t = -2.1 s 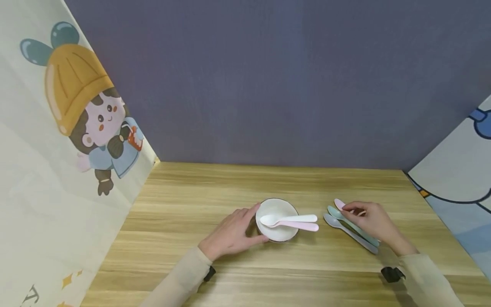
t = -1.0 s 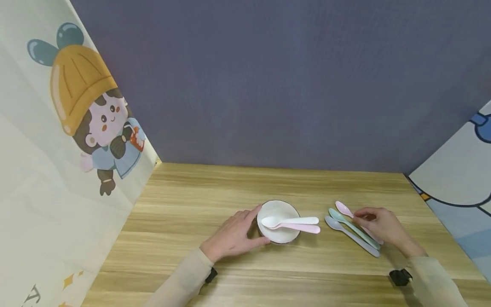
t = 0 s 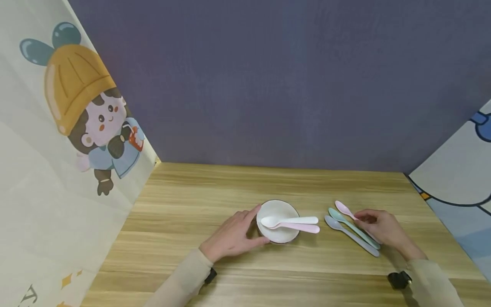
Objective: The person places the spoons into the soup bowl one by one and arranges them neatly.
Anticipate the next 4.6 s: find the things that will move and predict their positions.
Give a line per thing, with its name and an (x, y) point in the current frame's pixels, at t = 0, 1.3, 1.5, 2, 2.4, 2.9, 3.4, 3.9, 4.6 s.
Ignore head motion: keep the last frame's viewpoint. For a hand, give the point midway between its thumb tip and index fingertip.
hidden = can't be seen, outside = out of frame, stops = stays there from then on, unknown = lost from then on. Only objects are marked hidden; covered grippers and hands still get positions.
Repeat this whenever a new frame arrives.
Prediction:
pink plastic spoon: (350, 214) (349, 211) (348, 211) (345, 212) (342, 212) (338, 212) (333, 210) (326, 211) (319, 209)
right hand: (358, 222) (357, 218) (357, 218) (354, 219) (351, 219) (348, 219) (344, 217) (337, 217) (329, 214)

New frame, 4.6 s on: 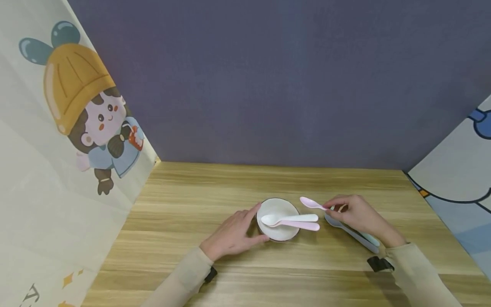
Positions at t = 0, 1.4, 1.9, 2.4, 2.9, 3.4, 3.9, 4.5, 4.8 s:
pink plastic spoon: (318, 206) (305, 206) (301, 211) (295, 213) (292, 216) (288, 216) (285, 217) stops
right hand: (329, 212) (315, 213) (311, 215) (304, 217) (301, 219) (297, 219) (292, 220) stops

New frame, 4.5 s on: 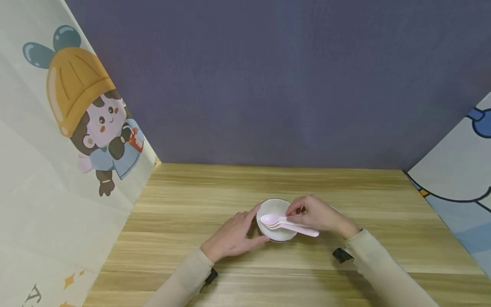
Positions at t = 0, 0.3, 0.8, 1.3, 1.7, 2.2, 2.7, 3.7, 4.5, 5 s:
right hand: (290, 221) (291, 219) (299, 215) (306, 213) (312, 212) (320, 215) (328, 216) (352, 218) (351, 222) (351, 223)

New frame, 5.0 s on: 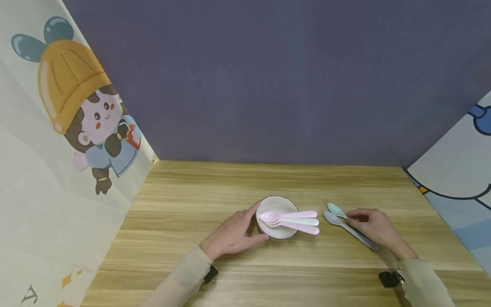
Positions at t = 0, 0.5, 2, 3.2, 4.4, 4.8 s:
mint green plastic spoon: (344, 215) (344, 215) (339, 209) (327, 205) (309, 201) (300, 202)
right hand: (351, 220) (351, 220) (345, 214) (334, 209) (315, 205) (306, 207)

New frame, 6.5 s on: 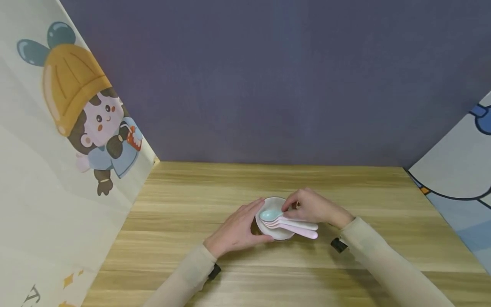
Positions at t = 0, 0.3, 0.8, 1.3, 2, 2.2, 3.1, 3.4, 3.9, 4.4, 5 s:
mint green plastic spoon: (279, 214) (279, 214) (282, 210) (284, 211) (290, 204) stops
lavender plastic spoon: (349, 222) (349, 222) (349, 222) (349, 222) (349, 222) (349, 222) (349, 222) (349, 222) (349, 222) (349, 222) (348, 208)
right hand: (286, 216) (285, 216) (288, 213) (292, 211) (306, 204) (311, 204) (332, 201) (338, 204) (342, 208) (346, 214) (346, 216)

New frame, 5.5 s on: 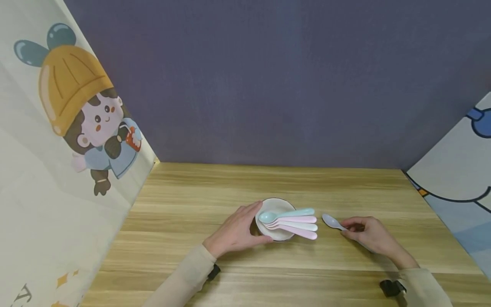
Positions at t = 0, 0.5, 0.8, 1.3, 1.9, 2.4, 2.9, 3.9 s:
lavender plastic spoon: (342, 228) (342, 228) (342, 228) (339, 229) (335, 225) (331, 220) (325, 213) (315, 208)
right hand: (344, 232) (344, 232) (345, 231) (346, 233) (344, 228) (339, 220) (333, 214) (322, 208)

